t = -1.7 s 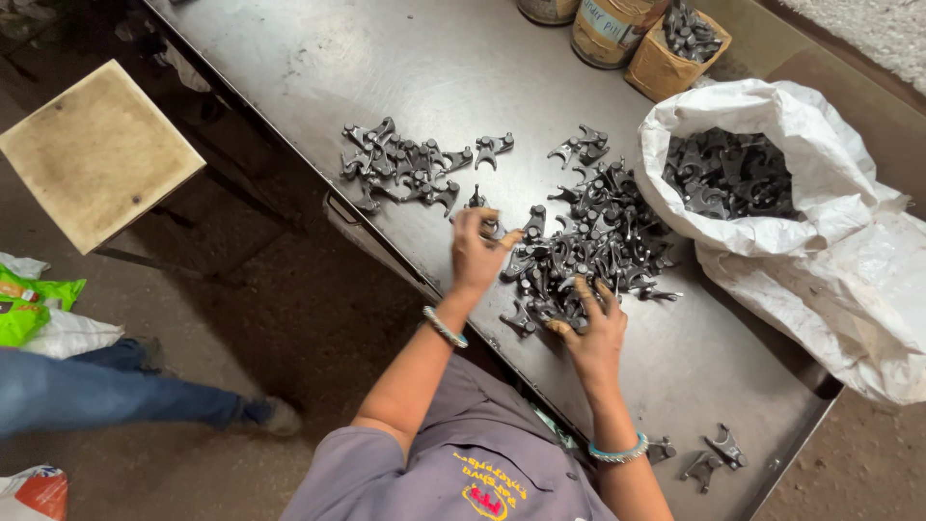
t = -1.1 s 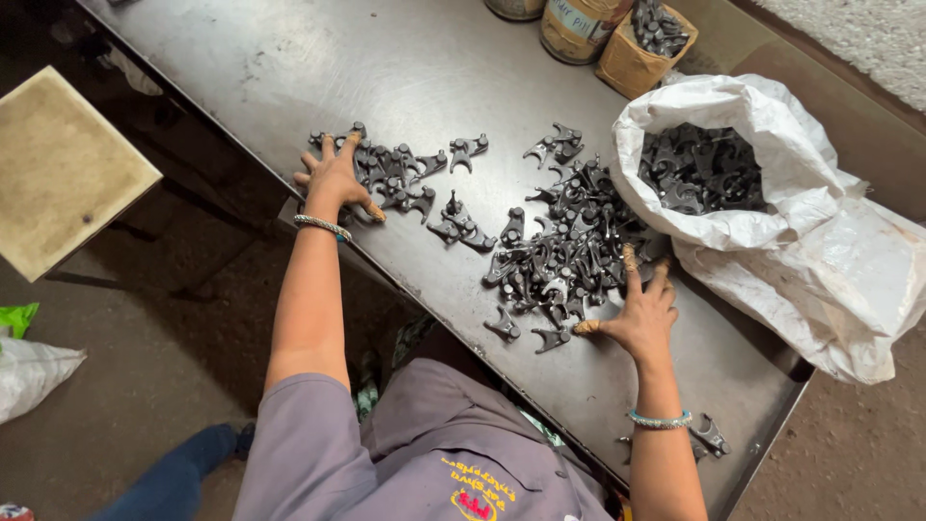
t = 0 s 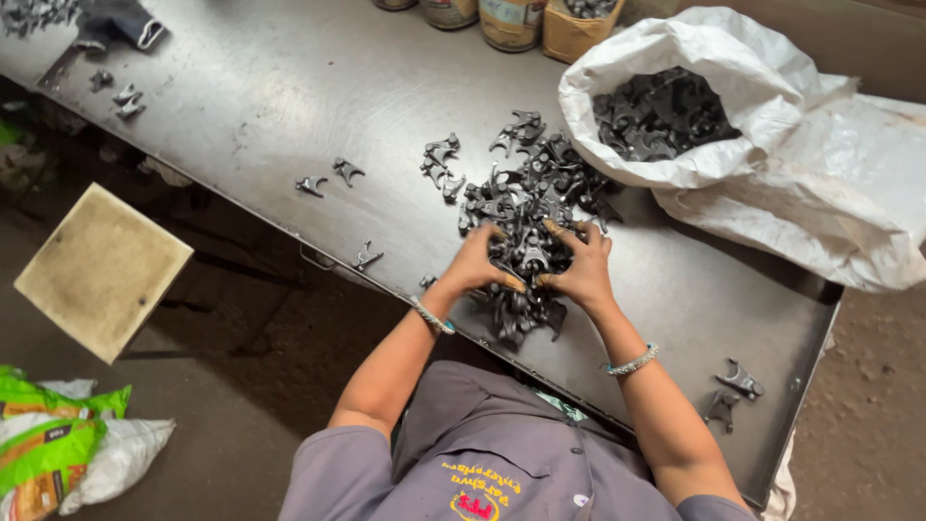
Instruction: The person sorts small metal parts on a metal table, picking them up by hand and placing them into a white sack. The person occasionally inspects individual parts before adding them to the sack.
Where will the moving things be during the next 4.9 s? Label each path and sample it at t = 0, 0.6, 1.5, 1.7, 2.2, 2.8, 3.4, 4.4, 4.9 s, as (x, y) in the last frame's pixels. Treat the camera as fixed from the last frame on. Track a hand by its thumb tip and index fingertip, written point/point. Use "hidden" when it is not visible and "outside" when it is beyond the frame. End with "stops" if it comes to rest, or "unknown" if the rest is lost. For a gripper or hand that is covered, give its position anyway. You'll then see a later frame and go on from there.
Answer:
handful of dark metal forks: (527, 260) (542, 232) hidden hidden hidden hidden hidden hidden hidden
handful of dark metal forks: hidden (531, 178) (529, 198) (530, 201) (538, 211) (540, 239) (621, 121) hidden hidden
handful of dark metal forks: hidden hidden hidden hidden hidden hidden hidden (551, 190) (527, 281)
left hand: (517, 283)/(503, 229) (527, 264)/(527, 212) (513, 204)/(494, 136) (507, 242)/(478, 162) (514, 253)/(500, 182) (537, 259)/(526, 217) (617, 148)/(613, 97) (547, 212)/(559, 156) (502, 287)/(505, 233)
right hand: (539, 285)/(551, 227) (537, 259)/(545, 218) (615, 222)/(634, 198) (574, 257)/(615, 203) (555, 240)/(576, 174) (546, 266)/(540, 216) (617, 159)/(639, 100) (562, 227)/(582, 197) (571, 330)/(574, 280)

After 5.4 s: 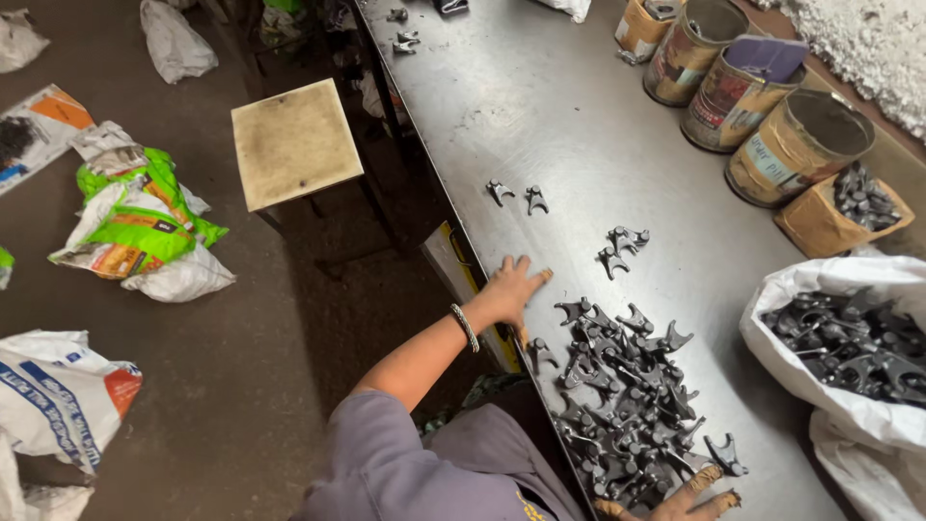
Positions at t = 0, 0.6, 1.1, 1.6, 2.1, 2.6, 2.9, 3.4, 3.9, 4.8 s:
handful of dark metal forks: (625, 412) (623, 387) (646, 383) (683, 388) hidden hidden hidden hidden hidden hidden
handful of dark metal forks: hidden hidden (702, 325) (702, 325) (702, 325) (702, 325) (680, 326) (666, 339) (663, 384) hidden
left hand: (519, 342)/(547, 274) (559, 382)/(599, 312) (636, 400)/(664, 354) (686, 406)/(703, 360) (712, 298)/(738, 243) (551, 245)/(538, 172) (602, 283)/(651, 229) (614, 333)/(664, 291) (606, 374)/(643, 347) (831, 278)/(826, 248)
right hand: (614, 475)/(717, 441) (609, 457)/(665, 401) (638, 414)/(670, 378) (681, 408)/(710, 382) (820, 412)/(866, 397) (649, 437)/(754, 418) (642, 398)/(735, 366) (634, 379)/(680, 337) (636, 393)/(657, 359) (859, 434)/(875, 426)

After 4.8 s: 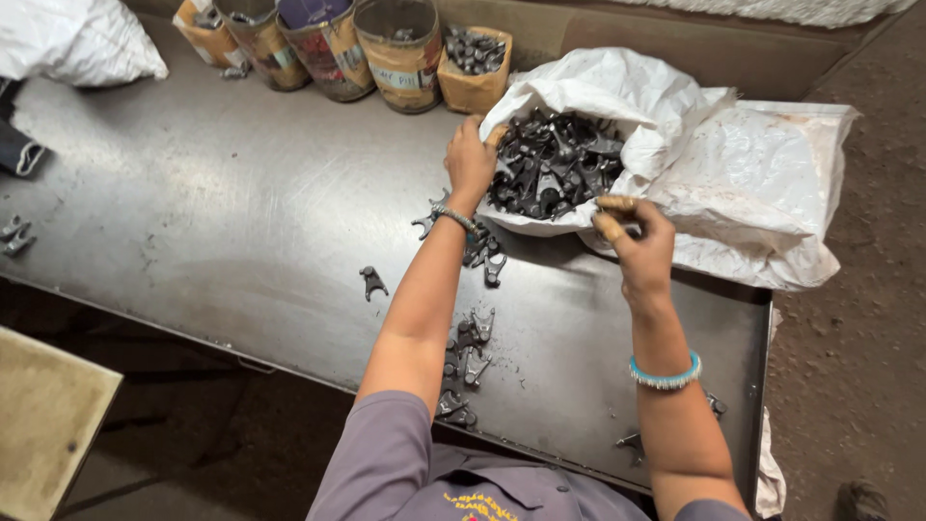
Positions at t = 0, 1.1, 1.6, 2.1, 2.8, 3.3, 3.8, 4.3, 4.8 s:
handful of dark metal forks: hidden hidden (461, 331) (458, 342) (457, 331) (463, 311) (562, 162) hidden hidden
small metal fork: hidden hidden hidden hidden hidden hidden hidden (457, 294) (528, 266)
small metal fork: hidden hidden hidden hidden (428, 271) (428, 271) (428, 271) (441, 286) (450, 300)
left hand: (501, 124)/(480, 105) (405, 275)/(390, 195) (433, 287)/(459, 224) (411, 386)/(408, 294) (443, 357)/(436, 284) (472, 337)/(467, 277) (566, 193)/(551, 123) (444, 314)/(444, 254) (455, 312)/(448, 289)
right hand: (595, 219)/(598, 203) (438, 276)/(465, 211) (467, 336)/(453, 301) (492, 407)/(501, 309) (477, 359)/(474, 311) (476, 325)/(471, 298) (576, 162)/(579, 130) (461, 316)/(458, 281) (511, 270)/(522, 265)

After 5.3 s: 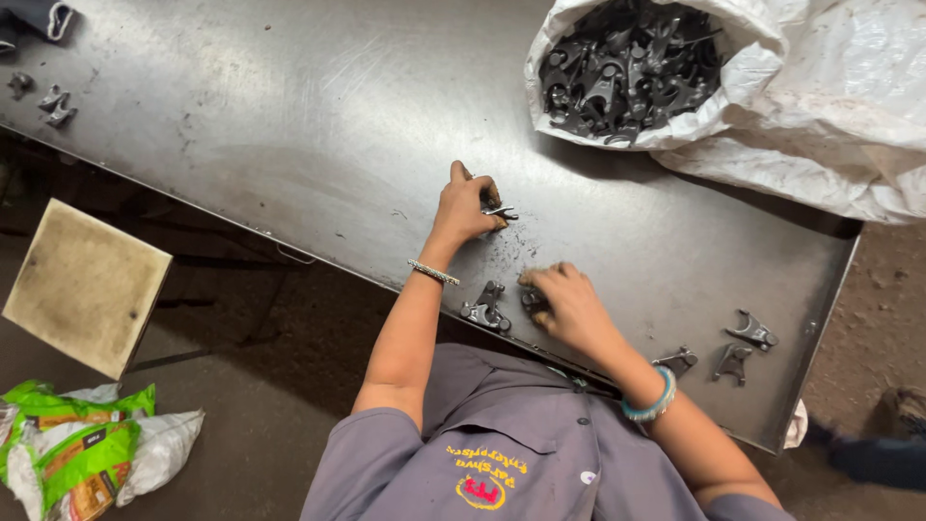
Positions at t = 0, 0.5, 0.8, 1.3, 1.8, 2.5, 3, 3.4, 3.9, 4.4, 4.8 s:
small metal fork: (496, 211) (518, 225) (518, 215) (534, 184) (572, 92) hidden hidden hidden hidden hidden hidden
small metal fork: (532, 300) (631, 200) hidden hidden hidden hidden hidden hidden hidden hidden hidden
small bunch of metal forks: (486, 308) (486, 308) (486, 308) (490, 300) (506, 299) (549, 291) (574, 244) hidden hidden hidden hidden
small metal fork: (751, 331) (751, 331) (751, 331) (751, 331) (751, 331) (751, 331) (751, 331) (751, 331) (751, 331) (751, 331) (781, 344)
left hand: (500, 222)/(492, 197) (519, 238)/(512, 215) (526, 232)/(511, 214) (552, 198)/(533, 186) (610, 104)/(593, 68) (528, 305)/(541, 268) (565, 255)/(570, 227) (594, 121)/(583, 64) (560, 161)/(531, 122) (556, 168)/(532, 127) (584, 207)/(560, 177)
right hand: (538, 319)/(526, 281) (629, 201)/(617, 191) (593, 207)/(600, 186) (491, 336)/(469, 309) (509, 316)/(490, 297) (553, 310)/(564, 268) (583, 250)/(589, 234) (611, 177)/(614, 148) (651, 133)/(657, 99) (761, 351)/(785, 322) (776, 354)/(793, 342)

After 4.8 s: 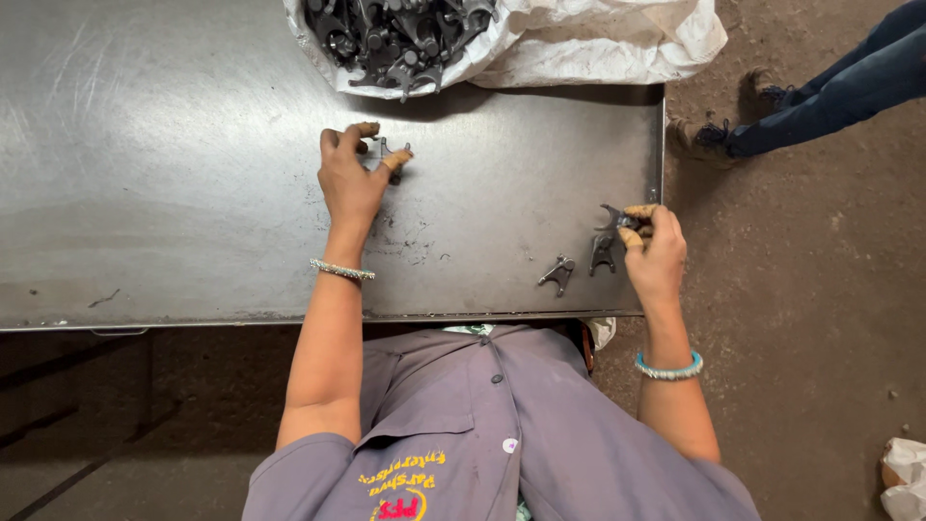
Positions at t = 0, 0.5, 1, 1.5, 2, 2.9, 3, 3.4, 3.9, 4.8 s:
white woven sack of parts: (405, 36) (405, 36) (405, 36) (405, 36) (405, 36) (405, 36) (405, 36) (405, 36) outside outside
small metal fork: (392, 159) (402, 158) (401, 159) (410, 162) (408, 155) (371, 15) hidden hidden hidden hidden
small metal fork: (624, 220) (604, 249) (575, 251) (604, 253) (572, 197) hidden hidden hidden hidden hidden
small metal fork: (602, 250) (610, 258) (570, 257) (593, 257) (552, 214) hidden hidden hidden hidden hidden
small metal fork: (557, 274) (557, 274) (553, 264) (583, 268) (584, 255) (585, 247) (583, 239) outside hidden hidden
left hand: (410, 156)/(373, 132) (422, 175)/(400, 149) (417, 173)/(398, 148) (426, 175)/(406, 151) (425, 163)/(412, 146) (393, 11)/outside (364, 13)/(339, 6) (339, 2)/outside outside outside
right hand: (623, 230)/(632, 214) (582, 255)/(597, 241) (545, 271)/(558, 247) (592, 257)/(597, 244) (564, 199)/(566, 183) (569, 245)/(583, 231) (564, 234)/(573, 226) outside (479, 27)/(501, 63) outside

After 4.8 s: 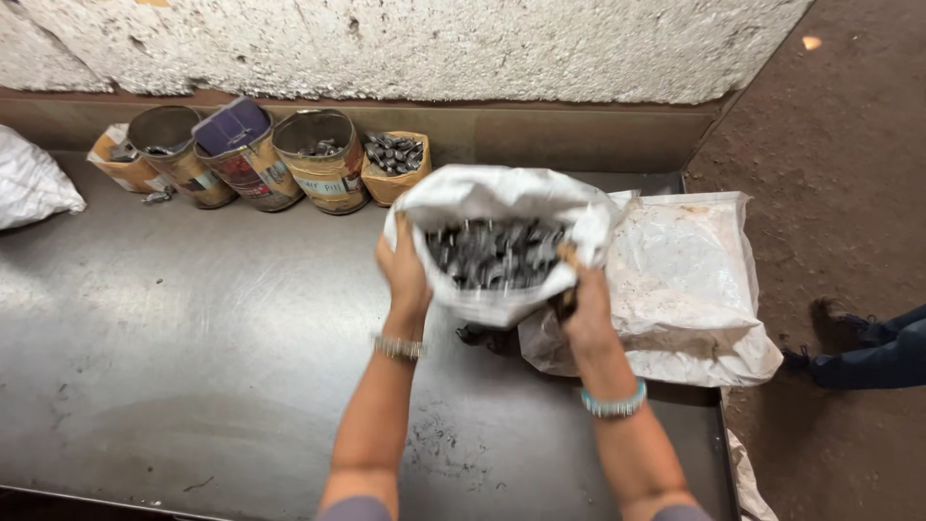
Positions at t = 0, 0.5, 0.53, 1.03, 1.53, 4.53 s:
white woven sack of parts: (499, 246) (519, 194) (516, 198) (504, 218) stops
pair of metal forks: (483, 337) (483, 337) (483, 337) (493, 342) (539, 349) hidden
left hand: (402, 215)/(416, 210) (441, 153)/(440, 145) (441, 157)/(440, 149) (434, 299)/(406, 282) (291, 460)/(268, 459) (307, 450)/(262, 474)
right hand: (568, 249)/(563, 247) (599, 251)/(581, 258) (595, 262)/(572, 274) (471, 361)/(472, 341) (522, 348)/(523, 324) (571, 442)/(578, 428)

